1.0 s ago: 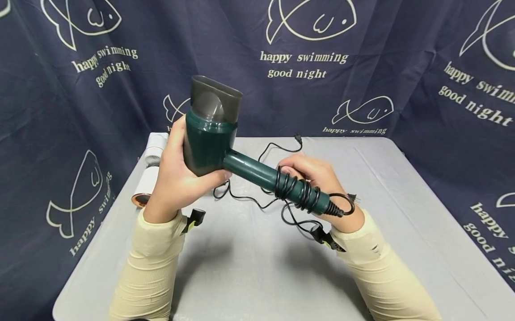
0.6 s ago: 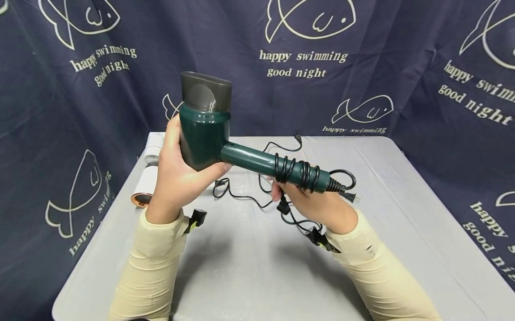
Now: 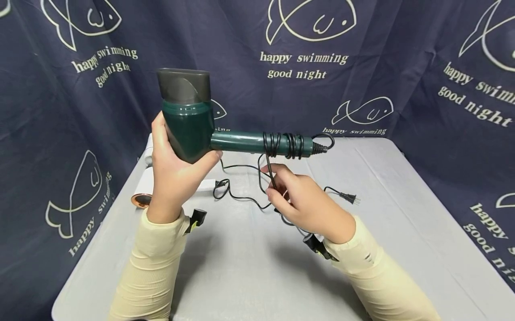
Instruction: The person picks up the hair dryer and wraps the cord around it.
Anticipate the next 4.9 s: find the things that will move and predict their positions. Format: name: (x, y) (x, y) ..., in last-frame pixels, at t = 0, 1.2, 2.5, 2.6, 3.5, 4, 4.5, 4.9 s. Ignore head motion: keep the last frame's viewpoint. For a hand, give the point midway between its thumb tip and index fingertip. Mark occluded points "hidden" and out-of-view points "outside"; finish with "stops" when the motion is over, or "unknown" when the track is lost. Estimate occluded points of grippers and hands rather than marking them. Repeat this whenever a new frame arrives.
dark green hair dryer with black cord: (206, 137) (233, 152) (232, 160) (230, 159) (237, 152) (313, 131) (378, 135) (379, 144)
left hand: (204, 128) (223, 141) (230, 151) (229, 150) (232, 146) (219, 160) (161, 171) (158, 179)
right hand: (270, 183) (290, 176) (289, 175) (291, 177) (273, 179) (333, 162) (390, 162) (393, 168)

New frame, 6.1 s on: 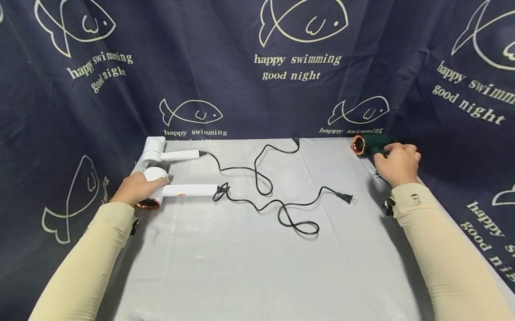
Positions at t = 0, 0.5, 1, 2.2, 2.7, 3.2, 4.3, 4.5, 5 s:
white hair dryer with black nozzle, copper rim and black cord: (162, 190) (168, 177) (177, 159) (184, 157) (180, 146) (201, 161) (188, 142) (192, 144) (198, 150)
left hand: (159, 182) (162, 161) (173, 137) (184, 130) (170, 124) (201, 136) (184, 125) (189, 127) (198, 129)
right hand: (389, 152) (343, 158) (307, 159) (309, 177) (293, 190) (288, 166) (278, 187) (287, 177) (300, 163)

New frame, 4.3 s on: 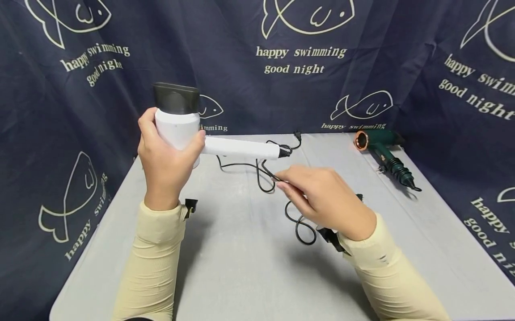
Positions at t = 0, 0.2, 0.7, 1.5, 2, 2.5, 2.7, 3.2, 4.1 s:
white hair dryer with black nozzle, copper rim and black cord: (192, 138) (196, 140) (202, 147) (200, 147) (192, 143) (184, 138) (184, 138) (188, 140) (198, 147)
left hand: (185, 120) (190, 123) (199, 125) (196, 123) (188, 120) (181, 117) (180, 117) (187, 121) (198, 123)
right hand: (283, 184) (293, 174) (307, 160) (293, 163) (286, 173) (277, 181) (278, 186) (286, 187) (291, 189)

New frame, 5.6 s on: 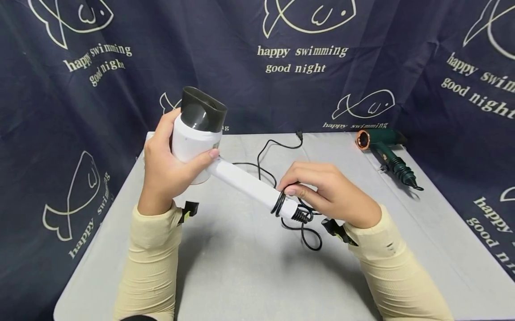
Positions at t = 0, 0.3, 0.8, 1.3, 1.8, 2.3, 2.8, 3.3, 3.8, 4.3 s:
white hair dryer with black nozzle, copper rim and black cord: (205, 152) (203, 151) (201, 150) (199, 147) (192, 142) (188, 137) (185, 137) (196, 141) (205, 148) (207, 151)
left hand: (207, 130) (204, 128) (202, 127) (197, 123) (189, 120) (184, 116) (181, 115) (194, 121) (205, 126) (208, 130)
right hand: (288, 192) (286, 191) (289, 184) (288, 178) (281, 186) (278, 189) (275, 191) (285, 187) (287, 186) (290, 185)

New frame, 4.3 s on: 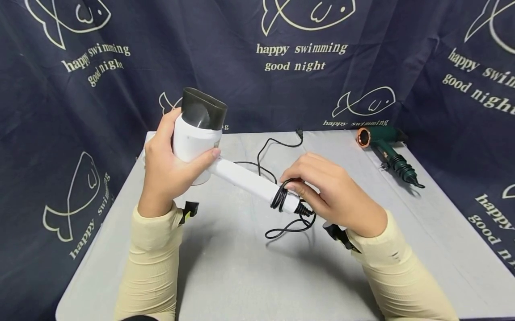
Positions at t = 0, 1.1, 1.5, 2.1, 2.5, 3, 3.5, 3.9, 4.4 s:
white hair dryer with black nozzle, copper rim and black cord: (206, 151) (206, 152) (202, 147) (194, 144) (188, 138) (172, 133) (187, 138) (198, 143) (205, 149)
left hand: (207, 130) (207, 129) (198, 125) (192, 120) (186, 117) (165, 112) (183, 118) (196, 122) (203, 127)
right hand: (289, 184) (298, 180) (290, 177) (278, 186) (278, 192) (278, 206) (290, 190) (297, 174) (303, 168)

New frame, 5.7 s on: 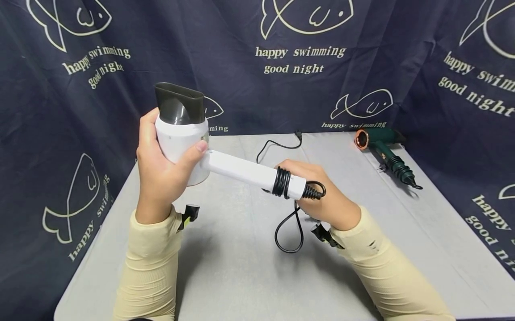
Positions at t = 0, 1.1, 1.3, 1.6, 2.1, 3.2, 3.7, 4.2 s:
white hair dryer with black nozzle, copper rim and black cord: (195, 147) (184, 140) (185, 140) (186, 140) (186, 138) (203, 147) (204, 153) (204, 155)
left hand: (191, 125) (181, 119) (181, 119) (182, 118) (182, 118) (201, 127) (205, 131) (203, 132)
right hand: (283, 182) (271, 192) (271, 195) (273, 204) (279, 212) (301, 176) (300, 170) (289, 172)

